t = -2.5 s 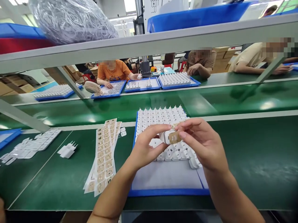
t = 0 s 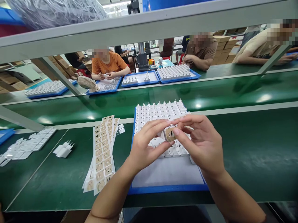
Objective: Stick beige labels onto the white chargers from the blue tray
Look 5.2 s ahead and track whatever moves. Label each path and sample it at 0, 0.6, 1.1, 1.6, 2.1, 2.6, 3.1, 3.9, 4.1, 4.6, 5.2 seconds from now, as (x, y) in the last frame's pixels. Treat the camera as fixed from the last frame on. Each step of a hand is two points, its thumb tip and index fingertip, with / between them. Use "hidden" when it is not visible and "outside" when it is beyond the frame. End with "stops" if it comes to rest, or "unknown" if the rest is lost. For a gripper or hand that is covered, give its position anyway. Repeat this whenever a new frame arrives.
white USB charger: (169, 133) (163, 127) (166, 131) (167, 131) (166, 131) (166, 131) (167, 132) (165, 129) (163, 128) (169, 137) (164, 130)
beige label: (171, 133) (181, 136) (169, 132) (170, 132) (169, 132) (169, 132) (169, 132) (166, 129) (164, 128) (170, 138) (165, 130)
left hand: (173, 141)/(173, 123) (168, 135)/(166, 119) (171, 139)/(170, 121) (171, 140)/(171, 121) (171, 141)/(170, 122) (171, 140)/(171, 122) (172, 140)/(172, 122) (168, 136)/(167, 121) (166, 135)/(165, 120) (176, 139)/(173, 129) (170, 138)/(163, 122)
right hand: (176, 129)/(180, 123) (184, 134)/(199, 128) (174, 128)/(180, 119) (175, 128)/(181, 120) (174, 128)/(179, 120) (173, 128)/(179, 120) (172, 128)/(179, 119) (169, 127)/(171, 118) (165, 132)/(166, 122) (171, 129)/(169, 125) (165, 134)/(163, 118)

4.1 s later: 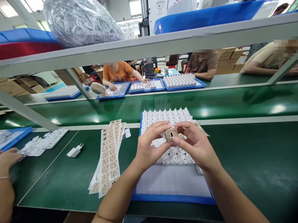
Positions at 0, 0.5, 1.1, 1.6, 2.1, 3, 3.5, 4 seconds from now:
white USB charger: (170, 134) (175, 144) (171, 137) (171, 137) (172, 138) (176, 141) (174, 138) (173, 138)
beige label: (171, 134) (177, 144) (172, 136) (172, 136) (172, 138) (176, 143) (174, 140) (175, 143)
left hand: (174, 141)/(172, 128) (183, 146)/(181, 136) (177, 145)/(171, 129) (177, 145)/(171, 129) (177, 146)/(172, 131) (178, 144)/(179, 138) (177, 145)/(174, 134) (177, 143)/(178, 137)
right hand: (173, 139)/(174, 129) (179, 136)/(176, 132) (173, 140)/(171, 125) (175, 139)/(171, 126) (178, 137)/(172, 128) (181, 138)/(175, 134) (182, 135)/(179, 129) (181, 137)/(180, 137)

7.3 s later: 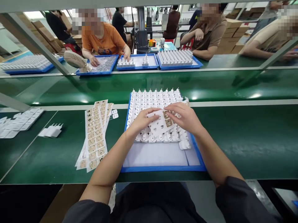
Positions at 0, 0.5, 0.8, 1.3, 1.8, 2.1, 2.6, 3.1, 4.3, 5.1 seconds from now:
beige label: (167, 115) (167, 115) (165, 117) (167, 117) (167, 117) (167, 116) (165, 114) (166, 114) (168, 112) (198, 115)
left hand: (161, 115)/(162, 110) (160, 113)/(161, 108) (159, 114)/(160, 109) (163, 119)/(162, 111) (162, 120)/(163, 111) (160, 119)/(162, 111) (159, 118)/(161, 110) (158, 118)/(161, 110) (164, 114)/(167, 114) (181, 145)/(192, 140)
right hand: (168, 112)/(162, 110) (165, 115)/(160, 114) (166, 115)/(164, 116) (165, 115)/(164, 115) (167, 116)/(164, 110) (167, 115)/(164, 108) (167, 116)/(168, 117) (169, 111)/(167, 113) (175, 112)/(171, 110) (202, 113)/(200, 114)

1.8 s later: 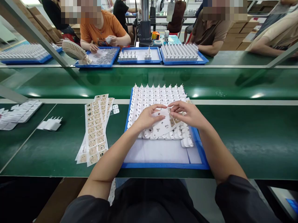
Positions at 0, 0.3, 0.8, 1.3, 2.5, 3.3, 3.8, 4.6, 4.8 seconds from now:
partly used sheet of beige labels: (169, 121) (168, 121) (167, 120) (169, 120) (169, 119) (174, 114) stops
beige label: (171, 114) (171, 114) (169, 111) (170, 112) (174, 110) (210, 113) (225, 114) (196, 124) (188, 122)
white USB charger: (187, 142) (187, 142) (187, 142) (187, 142) (187, 142) (187, 142) (196, 146) (179, 113) (174, 111)
left hand: (165, 117)/(166, 108) (164, 116)/(165, 108) (162, 115)/(164, 107) (161, 115)/(164, 108) (168, 111)/(171, 111) (185, 144)/(197, 139) (194, 149)/(199, 146) (180, 124)/(179, 106) (178, 120)/(177, 99)
right hand: (171, 114)/(168, 107) (171, 113)/(168, 105) (171, 113)/(172, 114) (173, 109)/(170, 110) (182, 109)/(177, 107) (213, 111)/(210, 112) (225, 110)/(227, 113) (197, 116)/(196, 117) (188, 113)/(188, 114)

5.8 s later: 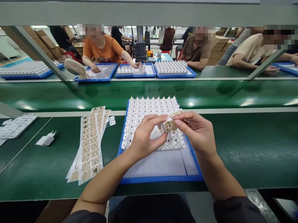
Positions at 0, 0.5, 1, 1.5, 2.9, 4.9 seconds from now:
beige label: (170, 126) (169, 126) (168, 126) (168, 126) (167, 125) (138, 208)
white USB charger: (167, 126) (167, 125) (166, 125) (167, 126) (166, 125) (135, 111)
left hand: (164, 131)/(169, 120) (164, 131)/(169, 120) (164, 131)/(169, 120) (164, 131)/(170, 120) (165, 131)/(162, 122) (142, 115)/(134, 97)
right hand: (175, 121)/(175, 120) (174, 121)/(175, 120) (172, 122)/(175, 120) (172, 123)/(174, 121) (171, 123)/(169, 116) (144, 212)/(128, 210)

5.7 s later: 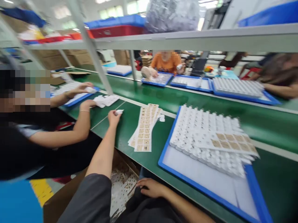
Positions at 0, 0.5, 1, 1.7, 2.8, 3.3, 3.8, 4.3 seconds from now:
partly used sheet of beige labels: (226, 142) (226, 142) (226, 142) (221, 142) (227, 146) (230, 146) stops
white USB charger: hidden (242, 171) (247, 179) (213, 127) (210, 136) (211, 138) (211, 139) (214, 141)
left hand: (124, 109)/(122, 109) (142, 105)/(136, 99) (201, 143)/(205, 137) (222, 134)/(208, 134) (215, 145)/(201, 140) (217, 148)/(203, 142) (219, 149)/(206, 145) (220, 153)/(203, 145)
right hand: (141, 193)/(135, 193) (244, 218)/(228, 200) (257, 189)/(258, 191) (225, 144)/(219, 140) (215, 148)/(208, 145) (216, 147)/(210, 147) (216, 146)/(213, 149) (218, 146)/(217, 150)

